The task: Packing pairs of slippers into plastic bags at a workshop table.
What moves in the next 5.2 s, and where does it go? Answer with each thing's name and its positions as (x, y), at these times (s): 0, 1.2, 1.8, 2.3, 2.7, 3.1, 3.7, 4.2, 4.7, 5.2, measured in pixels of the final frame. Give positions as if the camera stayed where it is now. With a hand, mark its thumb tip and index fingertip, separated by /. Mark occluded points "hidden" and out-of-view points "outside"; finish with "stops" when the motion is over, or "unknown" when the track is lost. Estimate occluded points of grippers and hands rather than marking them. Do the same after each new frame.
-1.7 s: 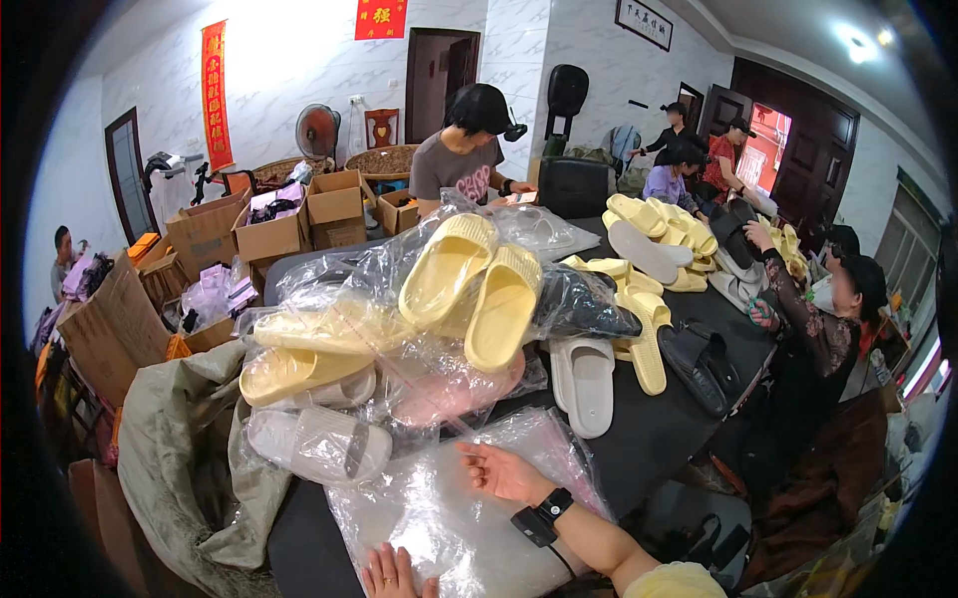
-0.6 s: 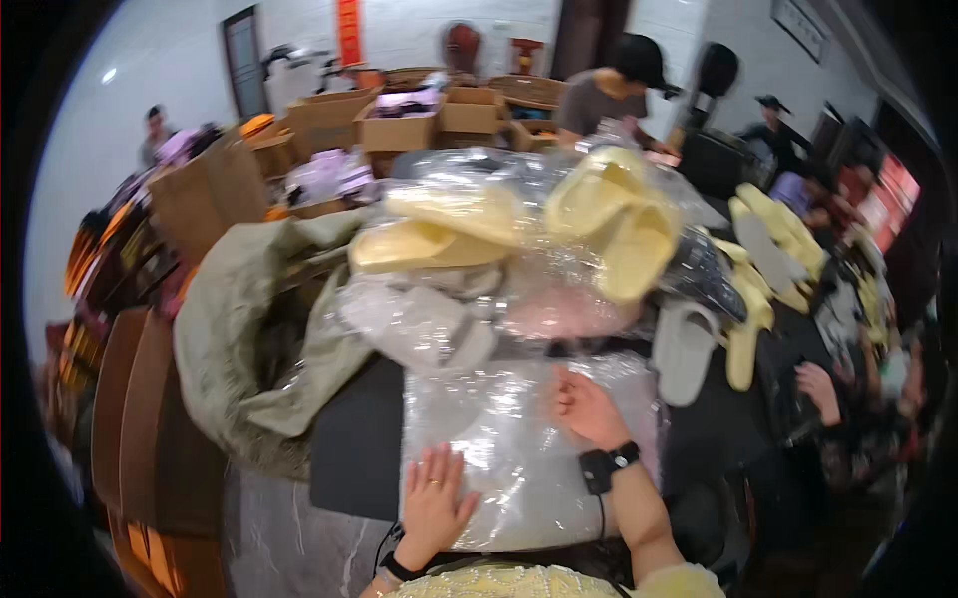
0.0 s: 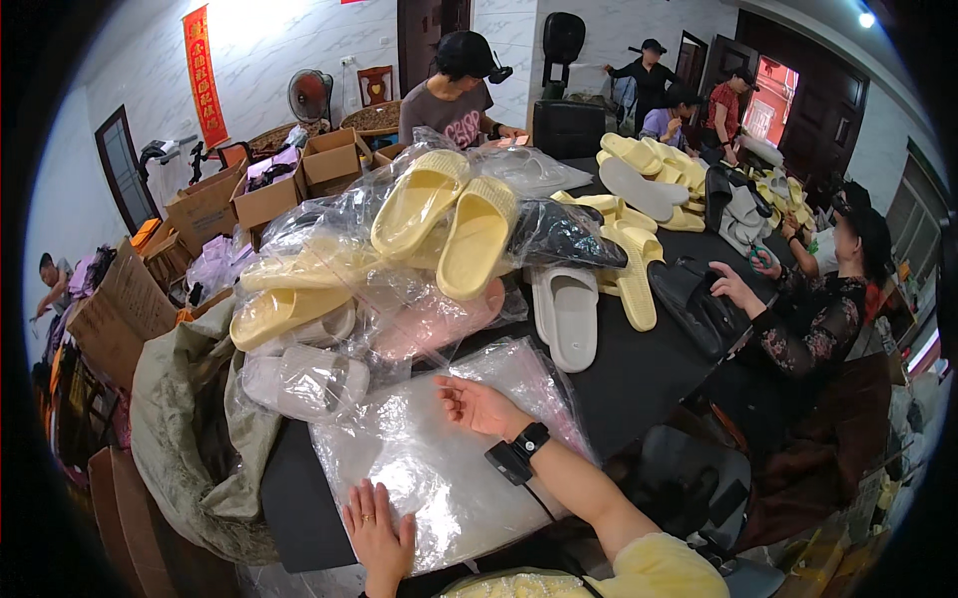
pair of light gray slippers: (304, 381) (304, 381) (244, 428) (373, 439) (454, 456) (464, 460) (458, 461) (472, 451) stops
clear plastic bag: (304, 383) (304, 383) (264, 470) (370, 463) (426, 466) (442, 467) (429, 470) (446, 465) (455, 453) (470, 454)
right hand: (455, 380)/(437, 381) (461, 374)/(441, 375) (461, 374)/(438, 376) (480, 362)/(443, 361) (567, 385)/(525, 392) (570, 416)/(561, 406) (541, 387)/(532, 391) (569, 395)/(557, 391) (535, 353)/(532, 358) (520, 324)/(514, 320)

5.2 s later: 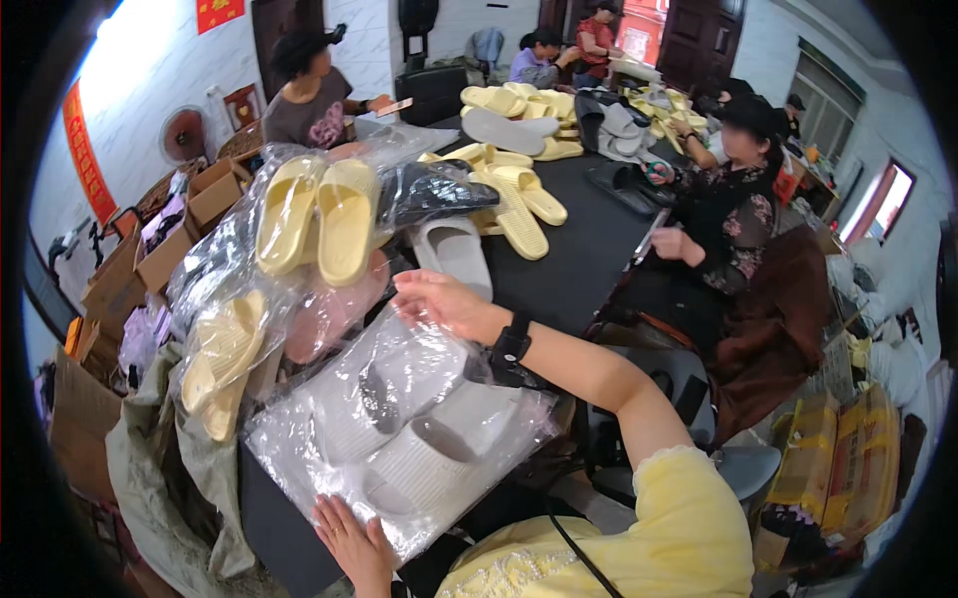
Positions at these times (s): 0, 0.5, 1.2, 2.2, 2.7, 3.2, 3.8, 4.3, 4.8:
pair of light gray slippers: (412, 426) (412, 426) (401, 422) (498, 287) (426, 434) (430, 435) (379, 413) (496, 301) (582, 291)
clear plastic bag: (401, 426) (397, 427) (394, 429) (395, 423) (368, 426) (391, 432) stops
left hand: (373, 520)/(332, 501) (362, 516)/(325, 496) (364, 510)/(328, 494) (380, 506)/(337, 487) (388, 510)/(342, 488) (389, 505)/(345, 485) (405, 498)/(357, 484) (388, 507)/(340, 489) (390, 513)/(342, 492)
right hand: (402, 286)/(398, 285) (442, 322)/(434, 346) (422, 414)/(392, 386) (527, 301)/(519, 284) (447, 434)/(437, 424) (452, 426)/(440, 419) (388, 407)/(380, 397) (541, 307)/(528, 293) (599, 265)/(595, 257)

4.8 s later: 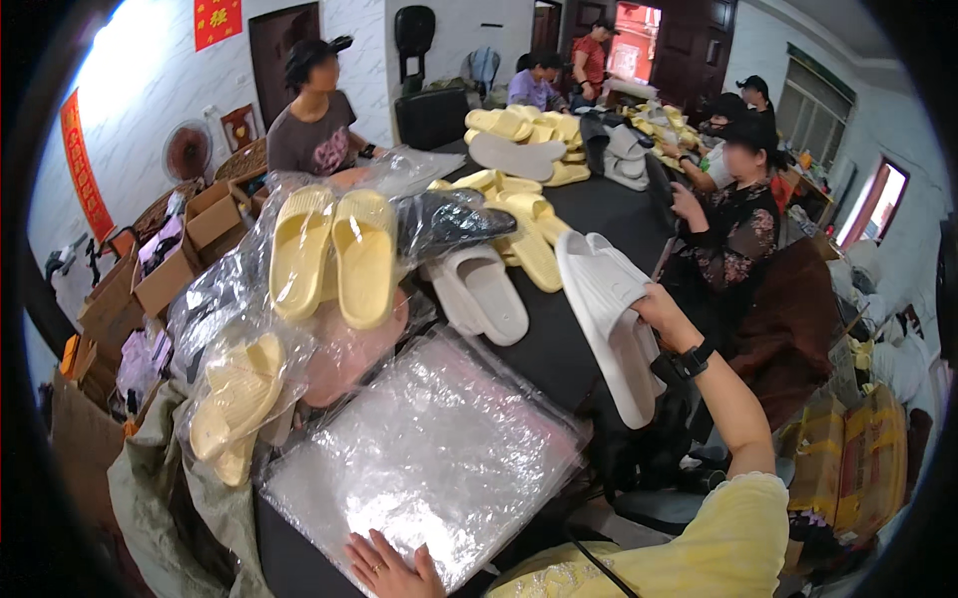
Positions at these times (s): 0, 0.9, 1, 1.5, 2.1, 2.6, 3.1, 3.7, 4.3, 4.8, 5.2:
pair of light gray slippers: (611, 321) (549, 206) stops
pair of yellow slippers: (334, 254) (334, 254) (338, 253) (423, 297) (439, 504) (417, 506) (406, 477) (415, 483) stops
clear plastic bag: (332, 262) (332, 262) (336, 260) (423, 312) (473, 502) (426, 487) (419, 467) (431, 476) (428, 477) (411, 488) (417, 479)
left hand: (424, 552)/(373, 533) (420, 549)/(370, 531) (420, 548)/(370, 531) (421, 549)/(373, 531) (411, 563)/(373, 544) (428, 556)/(401, 541) (423, 546)/(385, 527) (399, 586)/(358, 576) (378, 595)/(365, 583) (376, 583)/(385, 587) (389, 580)/(374, 578)
right hand: (627, 296)/(622, 287) (373, 281)/(372, 299) (373, 282)/(374, 297) (482, 287)/(454, 286) (448, 392)/(432, 407) (506, 360)/(520, 380) (450, 323)/(445, 310) (493, 354)/(486, 336) (480, 314)/(469, 296) (455, 297)/(437, 278) (505, 332)/(493, 338)

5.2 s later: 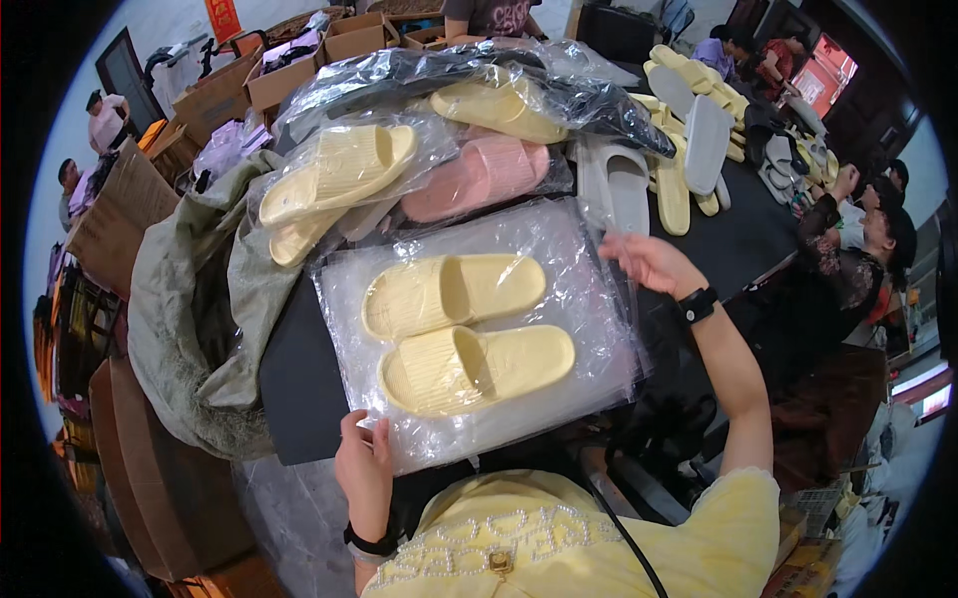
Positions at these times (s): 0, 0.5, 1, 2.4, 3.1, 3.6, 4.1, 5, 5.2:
pair of yellow slippers: (465, 332) (465, 332) (461, 337) (512, 309) (511, 312) (511, 314) (517, 313) stops
clear plastic bag: (476, 332) (480, 333) (483, 328) (443, 340) (434, 349) (466, 343) (466, 336) (470, 328) (472, 331)
left hand: (381, 426)/(367, 418) (426, 415)/(371, 377) unknown
right hand: (621, 239)/(604, 240) (562, 325)/(556, 308) (496, 342)/(472, 308) (535, 301)/(544, 292) (517, 305)/(529, 289) (514, 308)/(526, 296) stops

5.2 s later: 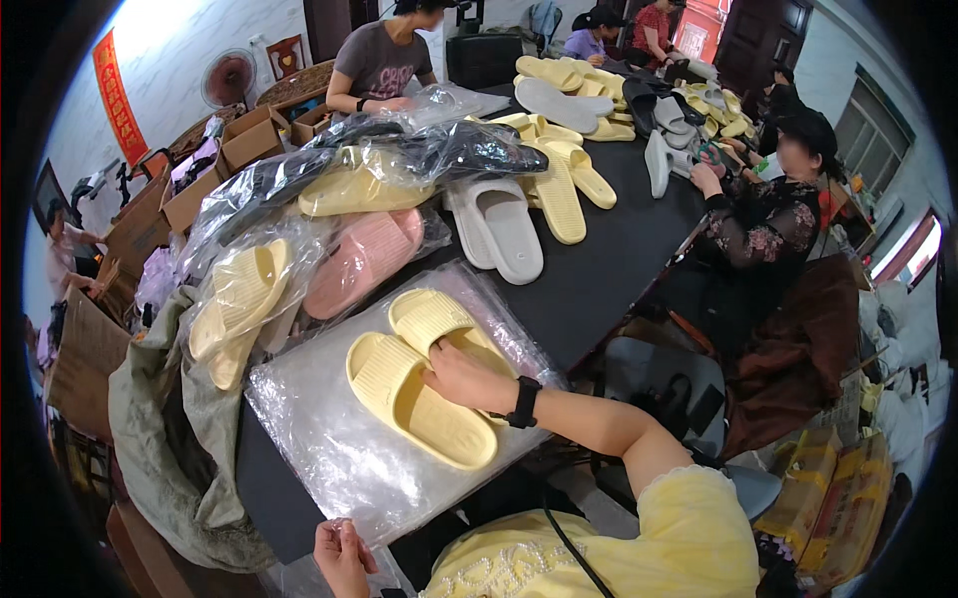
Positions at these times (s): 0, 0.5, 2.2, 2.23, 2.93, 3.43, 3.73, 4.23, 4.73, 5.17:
pair of yellow slippers: (431, 374) (431, 373) (386, 401) (392, 386) (586, 288) (570, 205) stops
left hand: (351, 528)/(355, 526) (350, 516)/(317, 502) (387, 486)/(342, 467) (387, 486)/(341, 467) (392, 483)/(342, 463) (391, 481)/(340, 463) (400, 482)/(349, 464) (391, 482)/(340, 464) (261, 370)/(246, 367) (260, 361)/(259, 374)
right hand: (427, 373)/(436, 360) (427, 373)/(437, 359) (389, 392)/(397, 383) (393, 379)/(403, 370) (593, 256)/(581, 261) (573, 204)/(586, 181) (451, 338)/(432, 345) (463, 319)/(437, 331) stops

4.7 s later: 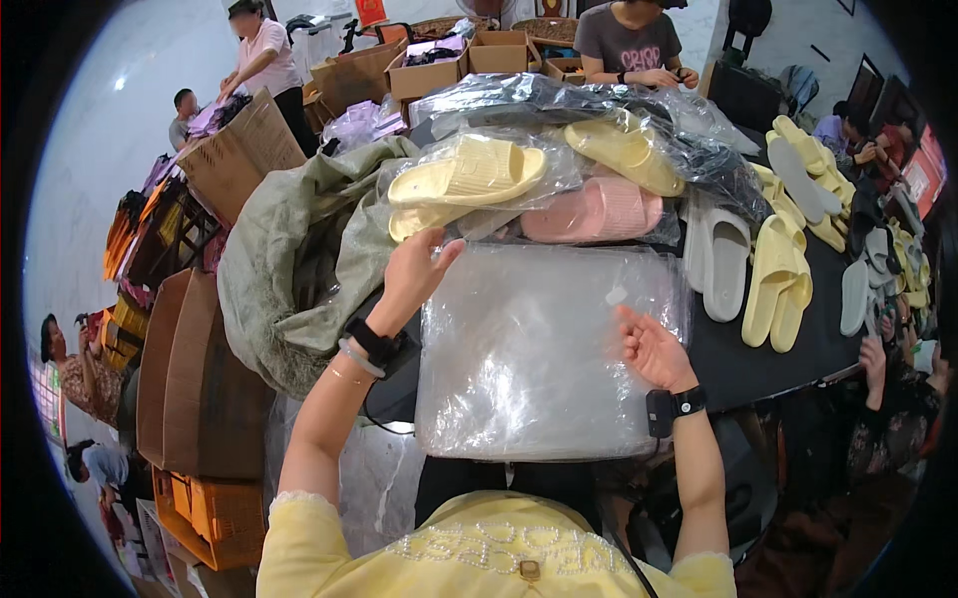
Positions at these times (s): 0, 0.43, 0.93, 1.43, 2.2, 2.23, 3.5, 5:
bagged pair of yellow slippers: (464, 182) (464, 182) (464, 178) (448, 195) (538, 337) (542, 332) (547, 357) (550, 346)
left hand: (454, 244)/(438, 234) (449, 237)/(439, 248) (461, 176)/(475, 186) (356, 204)/(381, 188) (446, 260)/(463, 259) (447, 260)/(464, 259) (475, 253)/(450, 214) (468, 393)/(423, 357)
right hand: (648, 315)/(622, 310) (646, 316)/(620, 312) (644, 318)/(618, 312) (629, 314)/(606, 306) (642, 299)/(608, 302) (644, 300)/(610, 303) (691, 382)/(696, 351) (648, 299)/(640, 312)

